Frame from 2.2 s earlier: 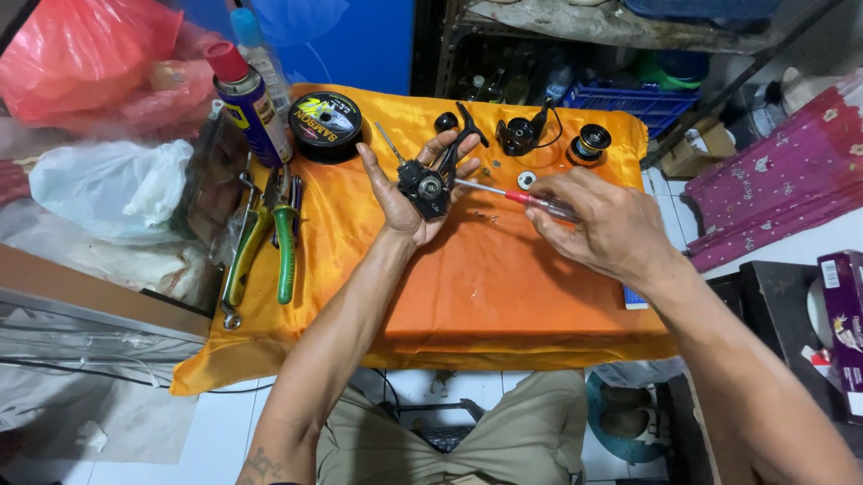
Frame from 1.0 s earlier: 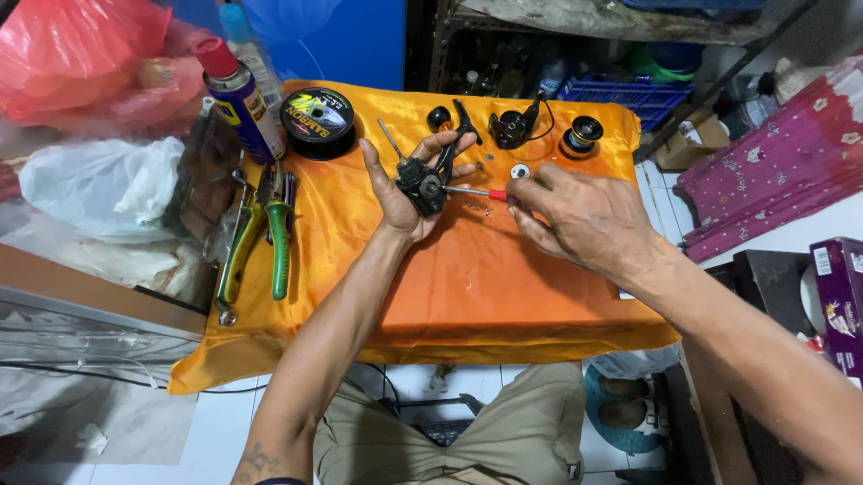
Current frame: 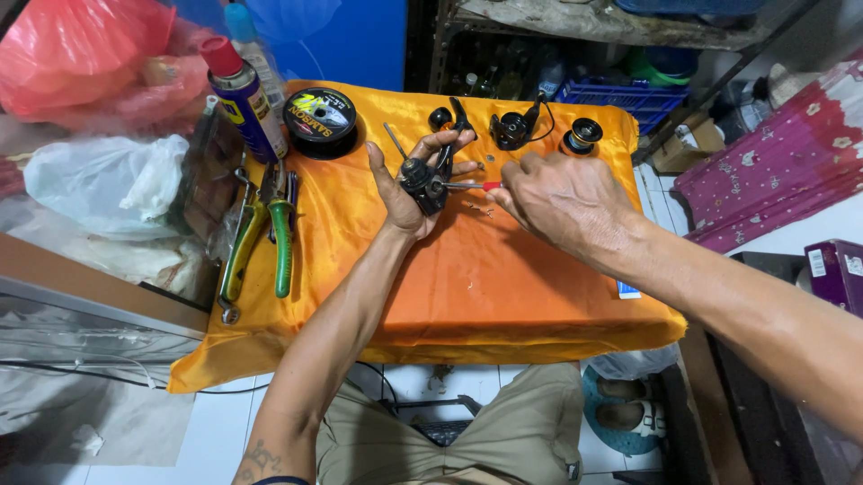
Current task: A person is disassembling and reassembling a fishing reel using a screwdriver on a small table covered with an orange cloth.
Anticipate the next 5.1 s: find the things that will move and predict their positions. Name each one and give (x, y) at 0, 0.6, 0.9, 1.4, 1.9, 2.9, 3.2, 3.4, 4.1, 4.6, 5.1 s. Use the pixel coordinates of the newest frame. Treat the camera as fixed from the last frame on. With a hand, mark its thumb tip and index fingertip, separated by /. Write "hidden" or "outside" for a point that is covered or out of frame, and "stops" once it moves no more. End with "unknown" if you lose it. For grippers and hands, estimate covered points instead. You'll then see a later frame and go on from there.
left hand: (364, 146)/(456, 131) (363, 148)/(452, 131) (367, 148)/(456, 134) (362, 145)/(452, 118) (364, 145)/(454, 116) stops
right hand: (504, 193)/(525, 188) (515, 197)/(519, 183) (507, 209)/(519, 180) (515, 203)/(519, 184) (519, 187)/(529, 189) (514, 200)/(531, 192) (517, 194)/(525, 189) (509, 200)/(529, 195) (520, 190)/(536, 188) (524, 193)/(534, 185) (528, 192)/(532, 179)

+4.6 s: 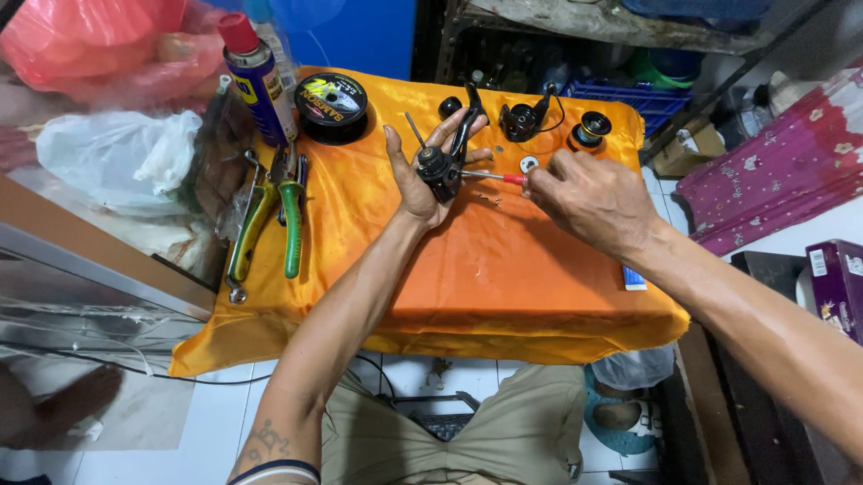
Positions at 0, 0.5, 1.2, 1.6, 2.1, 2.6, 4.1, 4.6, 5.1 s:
red-handled screwdriver: (515, 179) (514, 176) (513, 192) (513, 189) (512, 192) (515, 193) (493, 190) (492, 189) (503, 187)
left hand: (382, 134)/(468, 109) (379, 132)/(468, 106) (418, 135)/(474, 111) (445, 149)/(475, 115) (444, 156)/(477, 117) (446, 154)/(481, 121) (432, 135)/(485, 124) (436, 136)/(486, 122) (438, 141)/(474, 116)
right hand: (531, 188)/(541, 180) (535, 187)/(539, 174) (525, 195)/(513, 192) (532, 203)/(509, 186) (519, 189)/(508, 195) (522, 208)/(513, 192) (509, 205)/(508, 197) (511, 203)/(506, 196) (517, 197)/(532, 191)

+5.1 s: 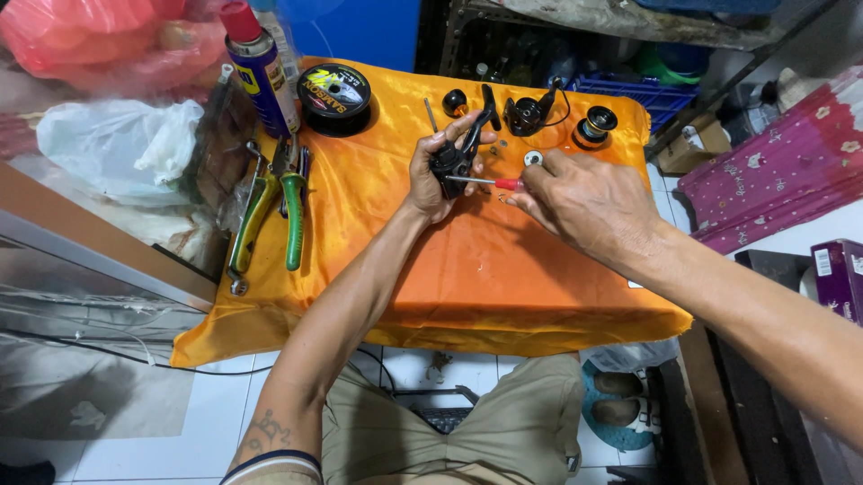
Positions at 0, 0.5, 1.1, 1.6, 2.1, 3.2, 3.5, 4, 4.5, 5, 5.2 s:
red-handled screwdriver: (507, 185) (507, 189) (507, 186) (509, 187) (508, 181) (519, 171) (521, 170) (515, 173) (519, 188) (524, 194) (519, 187)
left hand: (442, 136)/(479, 111) (438, 132)/(478, 109) (435, 129)/(473, 106) (440, 132)/(474, 106) (440, 130)/(473, 105) (443, 120)/(461, 95) (449, 114)/(482, 111) (451, 114)/(487, 117) (454, 123)/(487, 123) (458, 127)/(490, 126) (460, 133)/(488, 131)
right hand: (521, 195)/(537, 189) (516, 191)/(538, 191) (525, 198)/(533, 185) (525, 194)/(536, 185) (526, 188)/(527, 170) (540, 186)/(526, 170) (551, 180)/(531, 174) (544, 184)/(527, 177) (532, 204)/(519, 181) (532, 219)/(526, 180) (547, 190)/(538, 193)

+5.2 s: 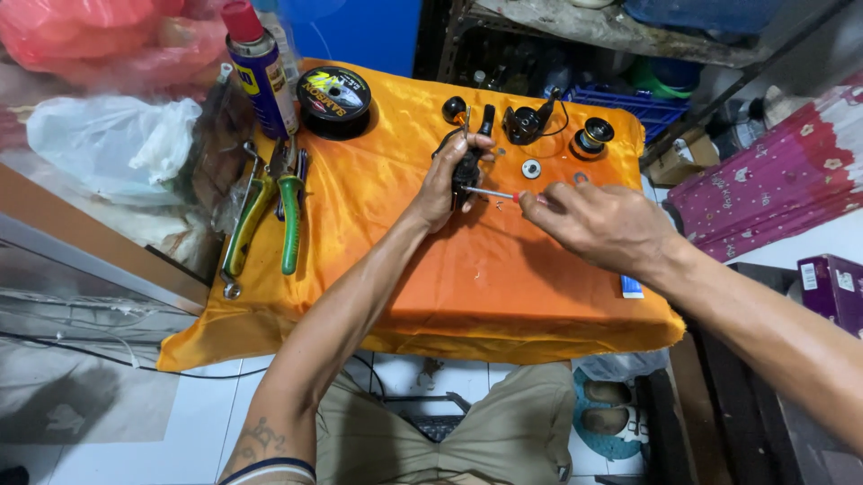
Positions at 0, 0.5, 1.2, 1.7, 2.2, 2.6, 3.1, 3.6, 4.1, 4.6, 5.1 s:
right hand: (548, 202)/(538, 204) (554, 208)/(531, 199) (547, 211)/(528, 202) (551, 216)/(526, 203) (537, 229)/(523, 203) (526, 211)/(516, 204) (525, 225)/(517, 205) (546, 227)/(524, 204) (548, 218)/(528, 202) (544, 217)/(522, 206) (534, 225)/(519, 201)

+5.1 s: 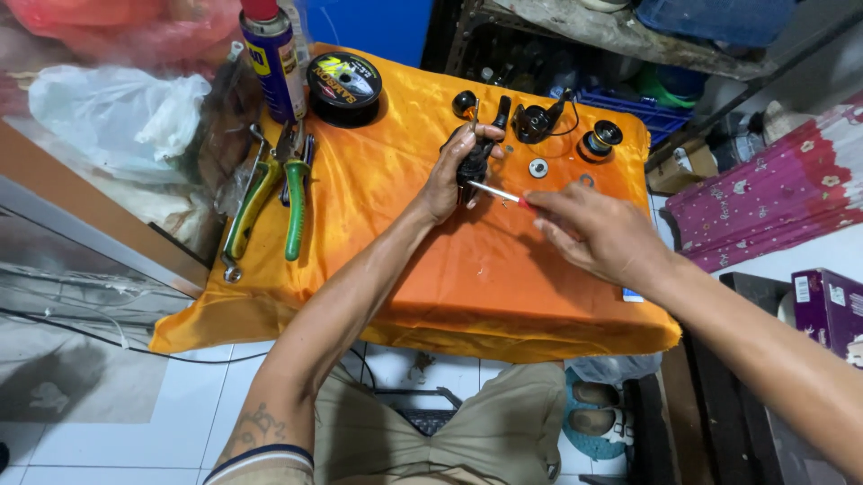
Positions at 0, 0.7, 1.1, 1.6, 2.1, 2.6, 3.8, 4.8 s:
black fishing reel body: (473, 166) (470, 169) (475, 166) (475, 168) (476, 165) (473, 164) (437, 148) (421, 145)
red-handled screwdriver: (523, 201) (519, 200) (528, 208) (524, 207) (525, 203) (521, 196) (630, 104) (502, 181)
left hand: (471, 135)/(499, 132) (468, 139)/(496, 136) (470, 135)/(500, 131) (472, 139)/(500, 135) (469, 135)/(499, 133) (469, 135)/(496, 130) (420, 111)/(458, 115) (397, 107)/(443, 106)
right hand: (541, 223)/(527, 199) (548, 223)/(524, 205) (526, 229)/(522, 197) (540, 198)/(531, 204) (534, 216)/(526, 199) (547, 214)/(526, 197) (635, 121)/(610, 101) (506, 212)/(502, 204)

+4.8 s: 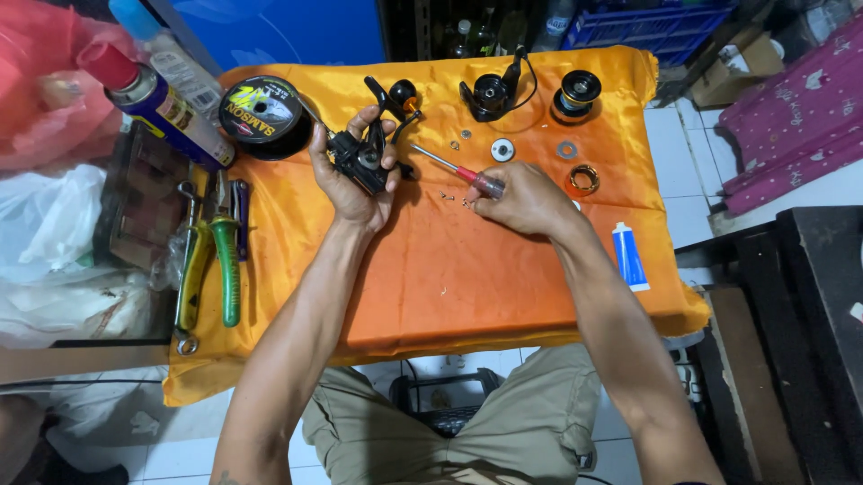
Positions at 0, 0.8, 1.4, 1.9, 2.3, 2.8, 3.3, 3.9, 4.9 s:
black fishing reel body: (360, 160) (363, 160) (364, 160) (363, 159) (363, 161) (362, 161) (351, 159) (351, 162) (374, 178)
red-handled screwdriver: (465, 174) (463, 169) (467, 167) (460, 175) (461, 178) (460, 169) (460, 176) (457, 174) (505, 126)
left hand: (316, 128)/(375, 108) (320, 127)/(377, 109) (322, 126)/(378, 108) (321, 126)/(376, 107) (324, 128)/(376, 112) (324, 128)/(376, 113) (299, 132)/(358, 106) (298, 129)/(365, 104) (323, 138)/(409, 120)
right hand: (476, 209)/(472, 199) (471, 199)/(474, 193) (477, 198)/(476, 191) (470, 203)/(466, 193) (469, 200)/(477, 206) (467, 189)/(463, 193) (465, 195)/(463, 194) (463, 197)/(469, 191) (478, 150)/(477, 142)

